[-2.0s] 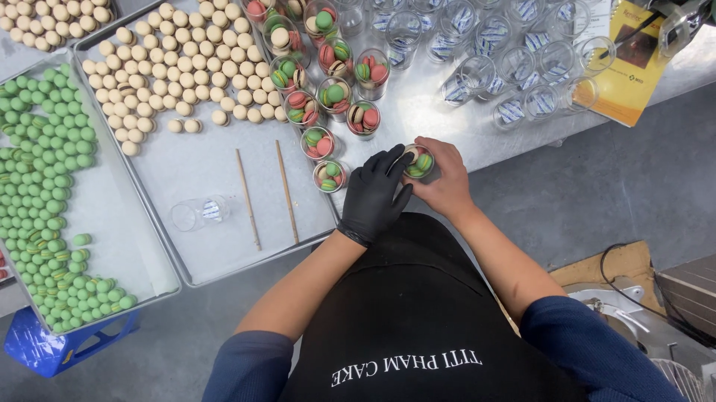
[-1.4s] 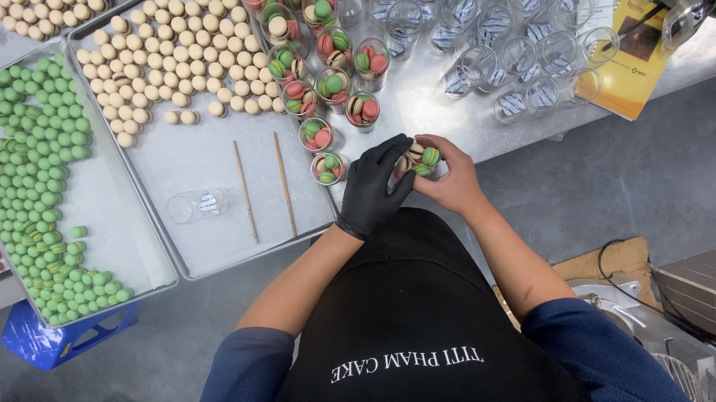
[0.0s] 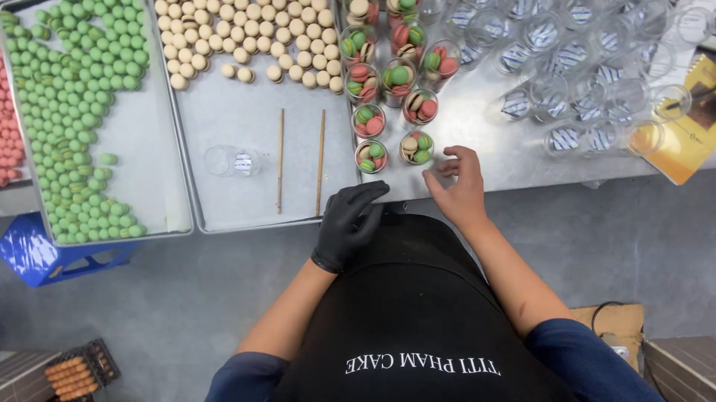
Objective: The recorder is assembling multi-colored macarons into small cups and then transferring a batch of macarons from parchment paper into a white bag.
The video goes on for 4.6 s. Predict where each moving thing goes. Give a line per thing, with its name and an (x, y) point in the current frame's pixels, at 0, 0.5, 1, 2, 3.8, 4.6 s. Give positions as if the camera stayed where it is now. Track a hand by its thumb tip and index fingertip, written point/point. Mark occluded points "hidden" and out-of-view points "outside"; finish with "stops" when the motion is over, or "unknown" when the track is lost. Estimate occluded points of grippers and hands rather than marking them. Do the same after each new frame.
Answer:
clear cup of mixed macarons: (371, 157) (355, 171) (354, 178) (203, 212) (271, 204) (271, 204)
red macaron: hidden hidden hidden hidden (102, 170) (135, 214)
left hand: (378, 209)/(383, 189) (349, 205)/(344, 185) (193, 227)/(183, 217) (154, 220)/(142, 206) (108, 171)/(95, 171) (142, 226)/(131, 203)
right hand: (423, 178)/(441, 154) (384, 183)/(383, 170) (390, 182)/(392, 175) (246, 226)/(247, 217) (376, 290)/(382, 301) (318, 262)/(327, 270)

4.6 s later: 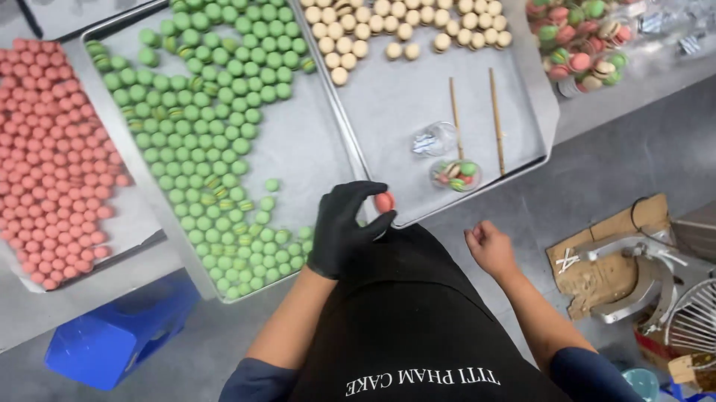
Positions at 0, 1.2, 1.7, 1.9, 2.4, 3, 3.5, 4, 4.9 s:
clear cup of mixed macarons: (456, 175) (505, 194) (600, 110) (606, 111) (608, 117) (600, 122) (604, 115) (607, 113) (598, 112)
red macaron: (384, 202) (534, 198) hidden hidden hidden hidden hidden hidden hidden
left hand: (390, 215)/(381, 189) (539, 209)/(535, 173) (663, 156)/(682, 124) (666, 125)/(677, 85) (656, 117)/(657, 80) (645, 129)/(637, 90) (643, 127)/(645, 90) (640, 122)/(645, 94) (637, 127)/(646, 107)
right hand: (466, 232)/(478, 237) (507, 211)/(524, 170) (603, 121)/(636, 92) (601, 122)/(624, 88) (608, 131)/(623, 93) (608, 132)/(616, 98) (606, 126)/(615, 94) (606, 127)/(617, 91) (596, 123)/(607, 92)

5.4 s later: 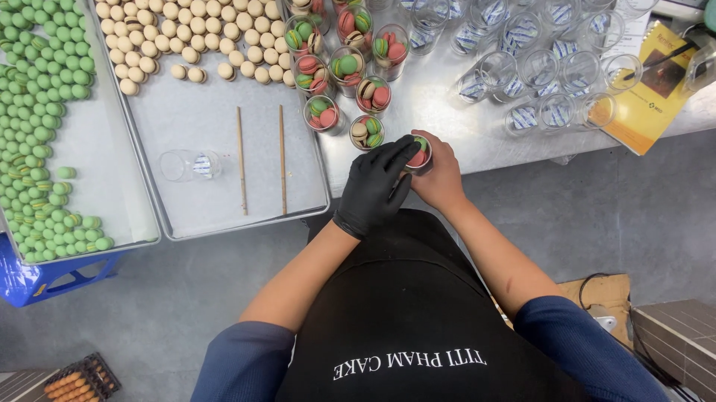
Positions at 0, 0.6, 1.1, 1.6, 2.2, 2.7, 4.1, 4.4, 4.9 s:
clear cup of mixed macarons: (416, 153) (418, 159) (415, 157) (398, 169) (397, 168) (399, 166) stops
left hand: (408, 178)/(412, 144) (401, 177)/(401, 146) (401, 181)/(399, 148) (398, 180)/(395, 154) (399, 176)/(394, 160) (397, 173)/(395, 159) (393, 167)/(393, 160) (391, 172)/(392, 169) (393, 171)/(397, 166)
right hand: (398, 171)/(416, 133) (402, 175)/(418, 139) (396, 171)/(416, 134) (385, 185)/(394, 148) stops

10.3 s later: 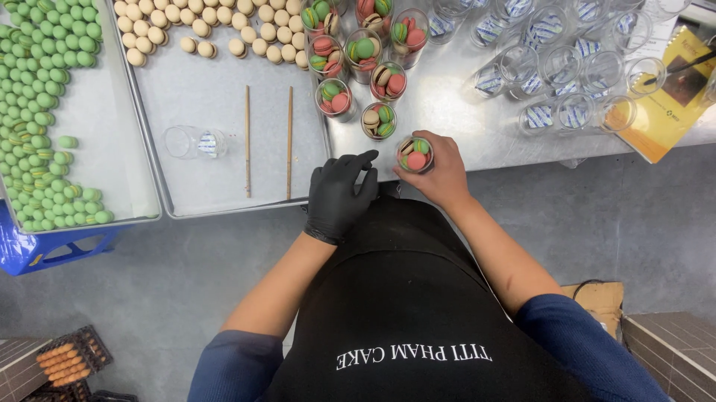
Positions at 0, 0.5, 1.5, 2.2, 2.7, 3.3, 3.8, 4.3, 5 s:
left hand: (373, 175)/(374, 154) (404, 172)/(406, 154) (388, 175)/(385, 154) (405, 173)/(399, 152) (399, 176)/(394, 164) (396, 173)/(399, 160) (384, 177)/(399, 164) (397, 163)/(400, 157) (397, 173)/(402, 170)
right hand: (397, 172)/(415, 136) (403, 177)/(417, 141) (394, 183)/(405, 145) (397, 168)/(401, 140) stops

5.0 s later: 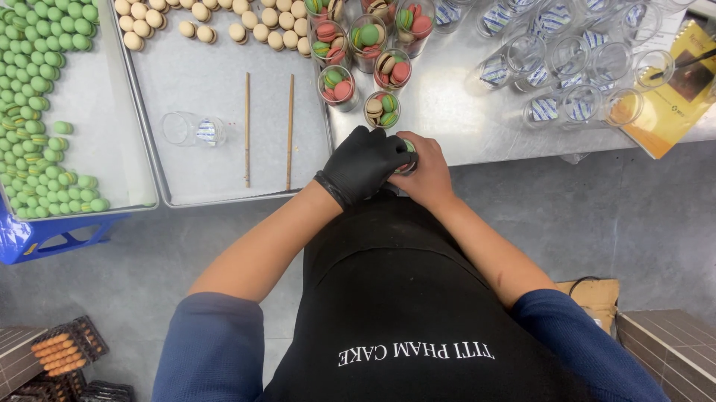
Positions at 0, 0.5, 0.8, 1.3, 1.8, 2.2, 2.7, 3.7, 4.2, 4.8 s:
clear cup of mixed macarons: (405, 155) (403, 156) (402, 158) (403, 155) (399, 156) (394, 156) (388, 162) (336, 131) stops
clear cup of red and green macarons: (336, 85) (336, 85) (336, 85) (336, 85) (336, 85) (336, 85) (336, 85) (345, 95) (293, 97) (168, 186)
left hand: (397, 167)/(401, 163) (404, 167)/(399, 161) (406, 166)/(399, 155) (403, 162)/(393, 159) (395, 157)/(389, 148) (394, 160)/(374, 142) (331, 166)/(323, 162) (294, 179)/(296, 165) (191, 191)/(184, 187) (140, 173)/(149, 184)
right hand: (385, 175)/(399, 135) (387, 173)/(397, 136) (386, 173)/(397, 136) (387, 172)/(398, 135) (384, 176)/(398, 135) (383, 177)/(395, 136) (377, 181)/(395, 142) (333, 113)/(367, 78) (301, 108)/(324, 71) (192, 200)/(202, 171)

